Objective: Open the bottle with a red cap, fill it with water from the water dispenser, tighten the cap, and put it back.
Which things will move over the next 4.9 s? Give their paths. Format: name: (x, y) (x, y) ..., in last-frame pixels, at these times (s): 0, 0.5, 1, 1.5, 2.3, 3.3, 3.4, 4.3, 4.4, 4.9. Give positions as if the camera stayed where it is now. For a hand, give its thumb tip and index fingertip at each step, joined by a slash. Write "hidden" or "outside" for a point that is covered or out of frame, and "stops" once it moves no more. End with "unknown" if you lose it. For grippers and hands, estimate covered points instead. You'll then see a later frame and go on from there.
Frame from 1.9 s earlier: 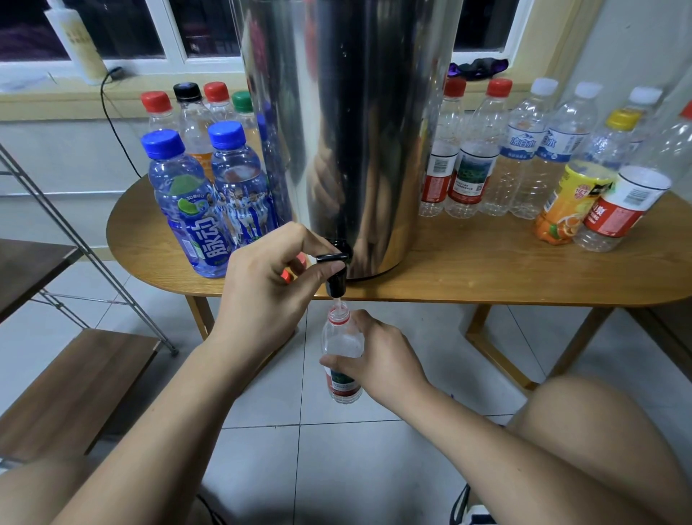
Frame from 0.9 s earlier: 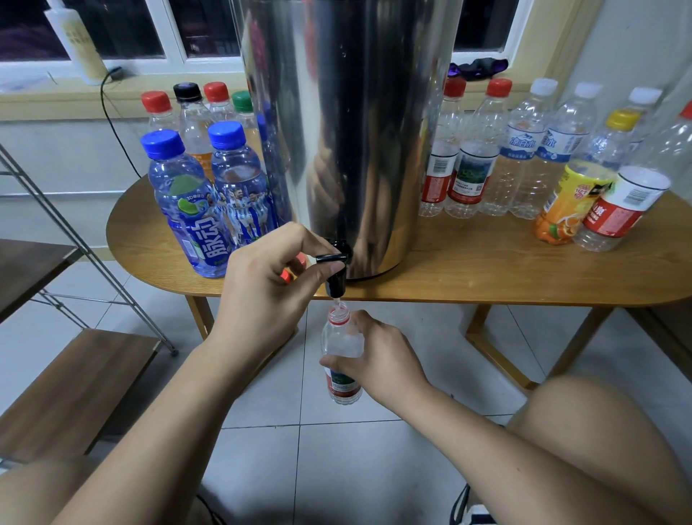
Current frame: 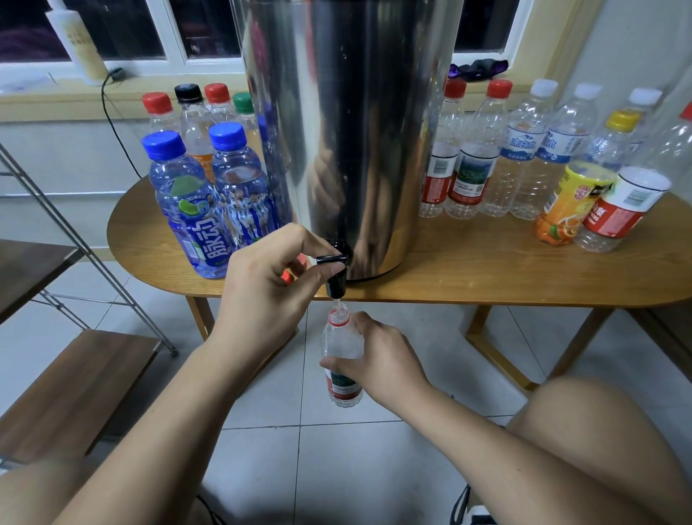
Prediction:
clear bottle with red and green label: (343, 359) (342, 361) (343, 361) (343, 360) (342, 359) (342, 359) (342, 359) (346, 359) (347, 360) (341, 380)
red bottle cap: (289, 275) (289, 275) (289, 275) (289, 275) (289, 275) (289, 275) (289, 275) (281, 280) (282, 284) (314, 324)
black dispenser tap lever: (333, 259) (333, 259) (332, 259) (333, 258) (332, 259) (332, 249) stops
left hand: (334, 266)/(329, 261) (334, 266)/(329, 261) (333, 265)/(328, 262) (334, 266)/(327, 262) (335, 266)/(328, 262) (332, 263)/(322, 253) (331, 262)/(323, 248) (292, 288)/(287, 268) (295, 292)/(288, 272) (326, 335)/(321, 319)
right hand: (321, 357)/(347, 329) (321, 359)/(346, 331) (320, 359)/(345, 329) (320, 357)/(347, 328) (320, 358)/(346, 329) (322, 357)/(345, 328) (321, 357)/(345, 326) (324, 360)/(347, 324) (324, 361)/(348, 327) (320, 388)/(343, 351)

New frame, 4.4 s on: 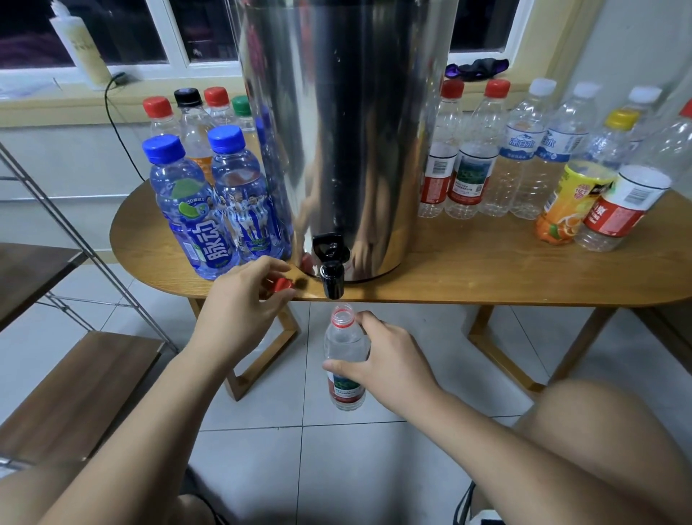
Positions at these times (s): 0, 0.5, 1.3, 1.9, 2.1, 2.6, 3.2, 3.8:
clear bottle with red and green label: (346, 360) (339, 381) (335, 394) (335, 392) (335, 393) (337, 393) (337, 390) (339, 387)
red bottle cap: (281, 285) (312, 325) (322, 346) (322, 345) (321, 345) (322, 349) (322, 350) (324, 340)
left hand: (294, 293)/(288, 273) (325, 335)/(319, 320) (327, 358)/(342, 334) (337, 365)/(332, 340) (338, 369)/(337, 334) (325, 362)/(343, 345) (326, 364)/(344, 347) (336, 354)/(339, 335)
right hand: (324, 362)/(348, 328) (319, 389)/(343, 352) (311, 404)/(332, 358) (312, 401)/(335, 362) (311, 401)/(332, 358) (312, 402)/(328, 351) (312, 399)/(329, 351) (315, 391)/(331, 351)

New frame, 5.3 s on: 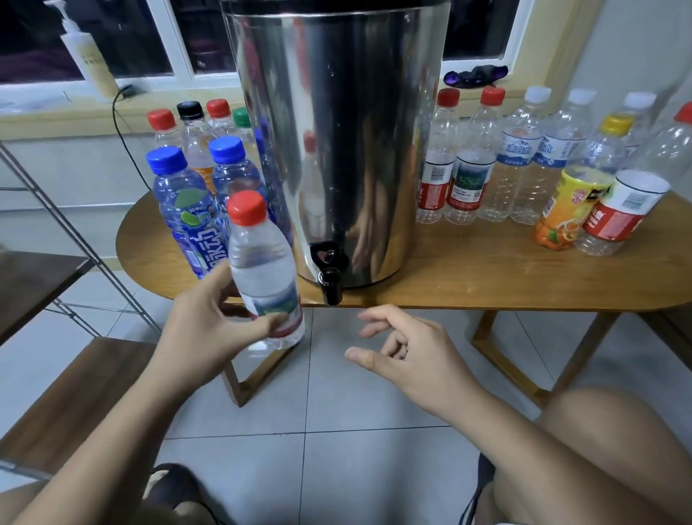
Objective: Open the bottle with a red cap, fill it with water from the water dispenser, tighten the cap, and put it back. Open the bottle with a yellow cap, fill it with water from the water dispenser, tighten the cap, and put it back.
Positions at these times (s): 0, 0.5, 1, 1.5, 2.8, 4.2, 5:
clear bottle with red and green label: (265, 276) (214, 235) (192, 214) stops
red bottle cap: (247, 207) (185, 159) (160, 142) stops
orange-label juice bottle: (576, 194) (576, 194) (576, 194) (576, 194) (561, 203) (363, 399) (362, 392)
yellow bottle cap: (617, 124) (617, 124) (617, 124) (617, 124) (604, 128) (337, 351) (328, 348)
left hand: (283, 320)/(271, 275) (244, 265)/(207, 238) (220, 240)/(182, 222) (242, 277)/(205, 251) (349, 354)/(342, 336) (339, 355)/(357, 341) (333, 356)/(349, 343)
right hand: (353, 352)/(361, 319) (357, 348)/(363, 323) (358, 346)/(366, 324) (391, 302)/(400, 289) (543, 178)/(594, 160) (333, 400)/(348, 354) (331, 396)/(344, 345)

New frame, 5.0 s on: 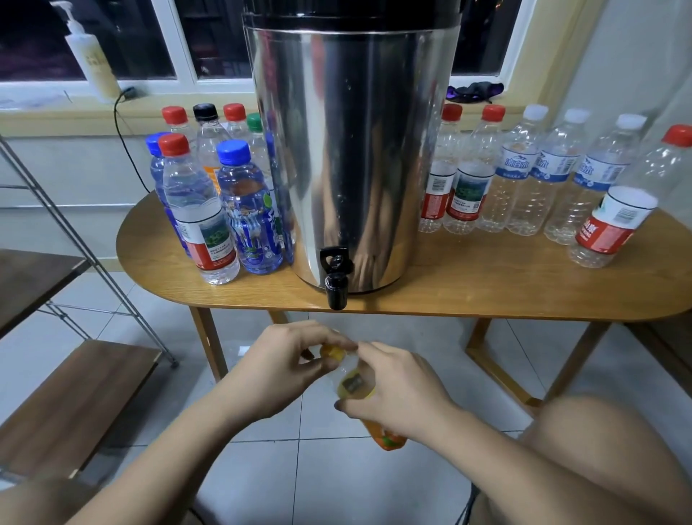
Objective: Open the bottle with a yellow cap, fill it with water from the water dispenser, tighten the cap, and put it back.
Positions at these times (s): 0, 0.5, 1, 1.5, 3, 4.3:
orange-label juice bottle: (364, 397) (362, 396) (363, 392) (358, 388) (355, 376) (347, 369)
yellow bottle cap: (333, 352) (325, 342) (331, 348) (323, 335) (285, 291) (297, 294)
left hand: (337, 361)/(353, 348) (351, 347)/(334, 339) (331, 364)/(352, 339) (347, 338)/(315, 342) (301, 297)/(288, 279) (337, 282)/(333, 266)
right hand: (334, 401)/(347, 350) (334, 399)/(345, 343) (335, 393)/(346, 338) (331, 389)/(342, 333) (330, 381)/(350, 330) (324, 371)/(347, 329)

